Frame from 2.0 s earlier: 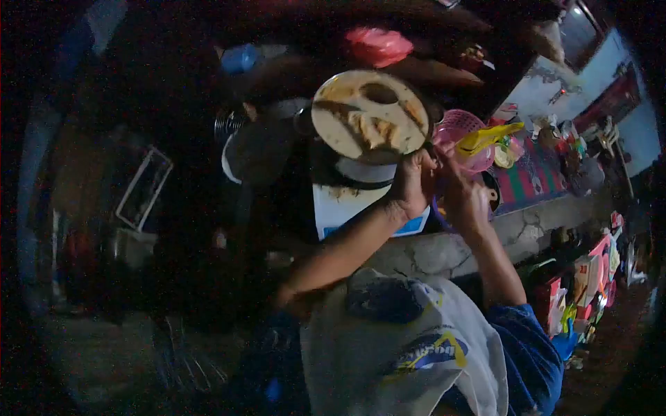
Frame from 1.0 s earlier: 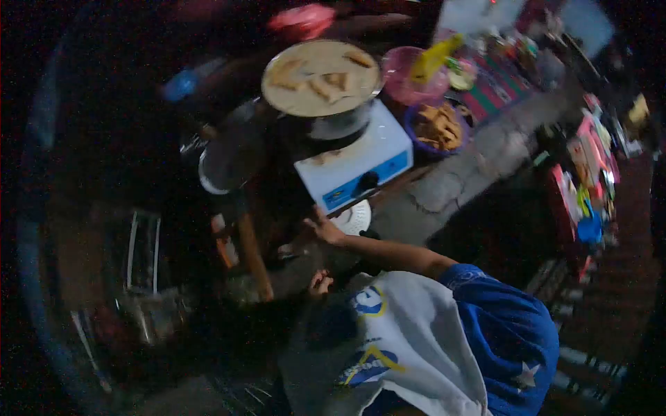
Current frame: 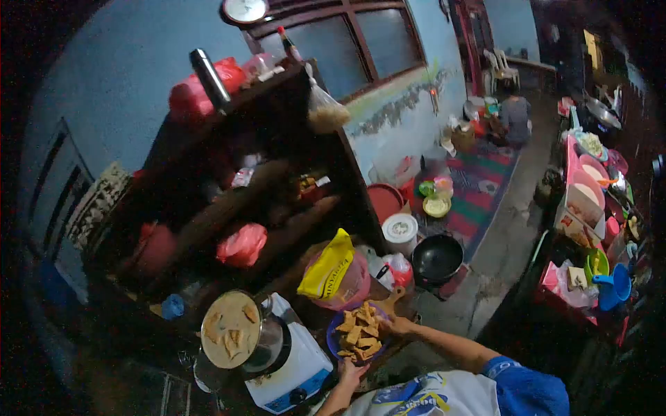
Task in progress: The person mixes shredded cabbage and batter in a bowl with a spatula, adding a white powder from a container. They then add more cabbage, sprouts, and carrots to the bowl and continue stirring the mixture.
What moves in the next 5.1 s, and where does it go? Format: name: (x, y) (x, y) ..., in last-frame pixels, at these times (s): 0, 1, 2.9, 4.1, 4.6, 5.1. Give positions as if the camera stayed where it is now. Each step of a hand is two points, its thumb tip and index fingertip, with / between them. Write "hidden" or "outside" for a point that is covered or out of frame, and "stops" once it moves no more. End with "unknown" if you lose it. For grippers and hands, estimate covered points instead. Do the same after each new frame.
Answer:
purple basket of fried tofu: (359, 333) (457, 176) hidden hidden hidden hidden
left hand: (348, 352)/(352, 352) (442, 237)/(442, 237) (462, 163)/(459, 166) (592, 125)/(598, 124) (595, 129)/(601, 131) (595, 130)/(600, 132)
right hand: (379, 323)/(384, 318) (469, 207)/(463, 206) (522, 157)/(524, 162) (593, 124)/(594, 126) (591, 132)/(592, 133) (589, 132)/(591, 133)

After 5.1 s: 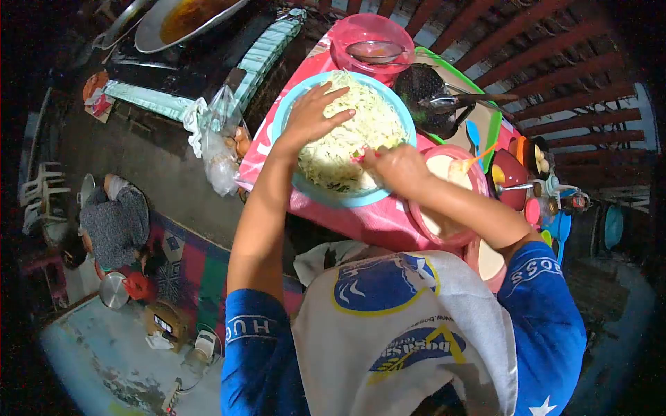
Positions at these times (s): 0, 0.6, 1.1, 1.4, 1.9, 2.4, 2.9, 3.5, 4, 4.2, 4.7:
pink-handled spatula: (359, 158) (373, 146) (354, 147) (338, 136) (364, 127) (354, 129) (376, 146) (390, 145) (368, 119) (384, 107) (382, 117)
right hand: (376, 163)/(379, 157) (405, 150)/(399, 143) (364, 156)/(364, 150) (371, 138)/(368, 132) (400, 128)/(385, 122) (374, 141)/(369, 127) (389, 158)/(391, 154) (392, 154)/(393, 153) (385, 152)/(379, 127) (405, 142)/(406, 129) (401, 158)/(401, 143)

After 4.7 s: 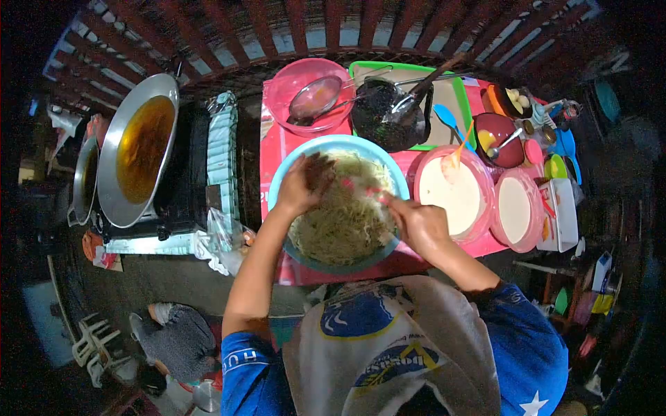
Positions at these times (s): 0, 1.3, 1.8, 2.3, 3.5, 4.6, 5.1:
pink-handled spatula: (362, 188) (352, 220) (351, 156) (349, 223) (338, 190) (316, 212) (378, 237)
left hand: (331, 178)/(326, 159) (327, 220)/(305, 194) (308, 216)/(284, 198) (331, 237)/(296, 220) (325, 237)/(281, 231) (316, 239)/(281, 227) (342, 245)/(312, 228)
right hand: (398, 213)/(391, 199) (383, 234)/(366, 218) (365, 162)/(361, 153) (386, 221)/(361, 215) (357, 193)/(344, 184) (344, 195)/(327, 198) (420, 222)/(397, 220)

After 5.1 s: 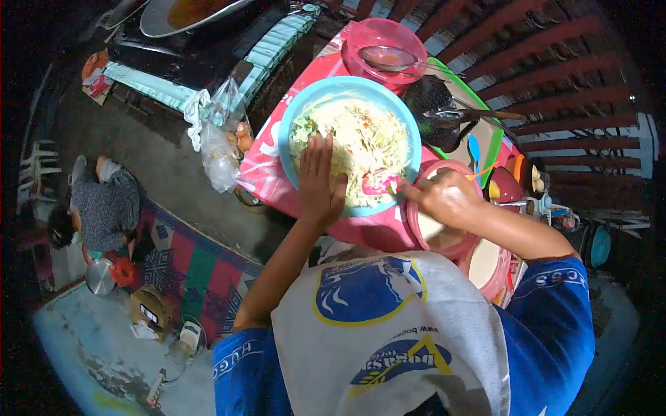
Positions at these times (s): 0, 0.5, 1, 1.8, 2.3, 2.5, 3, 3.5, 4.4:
pink-handled spatula: (380, 186) (369, 172) (402, 107) (371, 96) (348, 152) (376, 170) (394, 114) (365, 140) (375, 110)
left hand: (342, 174)/(328, 138) (344, 171)/(330, 137) (315, 161)/(299, 130) (312, 149)/(288, 126) (318, 153)/(291, 128) (333, 161)/(308, 133) (355, 175)/(316, 136) (360, 178)/(309, 138) (343, 170)/(300, 136)
right hand: (426, 196)/(406, 182) (387, 187)/(376, 172) (421, 121)/(423, 112) (391, 107)/(393, 99) (394, 157)/(376, 149) (416, 186)/(403, 174) (417, 136)/(415, 125) (380, 166)/(382, 150) (384, 115)/(384, 105)

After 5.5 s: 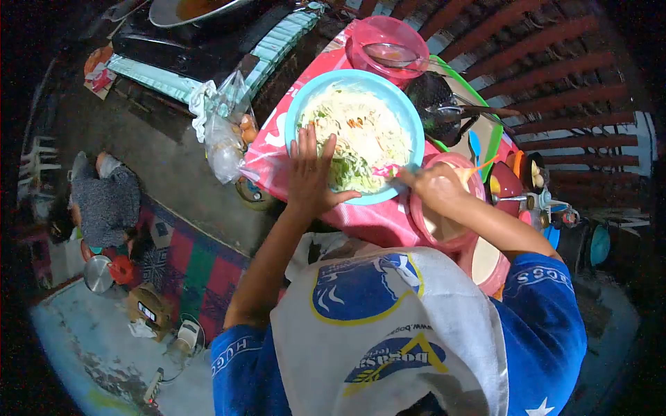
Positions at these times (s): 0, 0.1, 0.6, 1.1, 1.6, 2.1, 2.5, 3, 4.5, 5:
pink-handled spatula: (387, 171) (384, 166) (395, 115) (389, 86) (372, 125) (400, 117) (340, 98) (377, 141) (410, 118) (380, 143)
left hand: (357, 195)/(332, 135) (358, 192)/(335, 133) (331, 145)/(298, 119) (327, 142)/(297, 119) (327, 154)/(293, 125) (329, 159)/(298, 132) (314, 167)/(281, 137) (316, 175)/(280, 145) (317, 147)/(287, 120) (313, 151)/(287, 124)
right hand: (416, 186)/(411, 178) (401, 180)/(399, 174) (440, 127)/(429, 115) (413, 94)/(410, 88) (402, 132)/(394, 125) (432, 132)/(429, 122) (345, 104)/(341, 100) (414, 154)/(391, 141) (429, 134)/(429, 129) (401, 170)/(392, 156)

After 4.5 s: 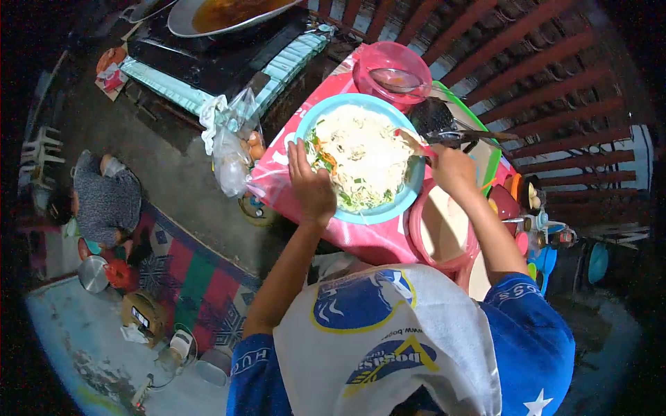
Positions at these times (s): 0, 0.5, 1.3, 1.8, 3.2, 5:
pink-handled spatula: (412, 142) (384, 166) (369, 151) (390, 133) (382, 170) (381, 127)
left hand: (325, 168)/(297, 140) (321, 171)/(297, 144) (312, 175)/(290, 150) (290, 196)/(297, 161) (313, 168)/(292, 151) (267, 331)/(267, 365)
right hand: (430, 159)/(430, 153) (402, 192)/(394, 179) (393, 164)/(382, 156) (417, 143)/(415, 135) (406, 178)/(395, 169) (390, 135)/(390, 129)

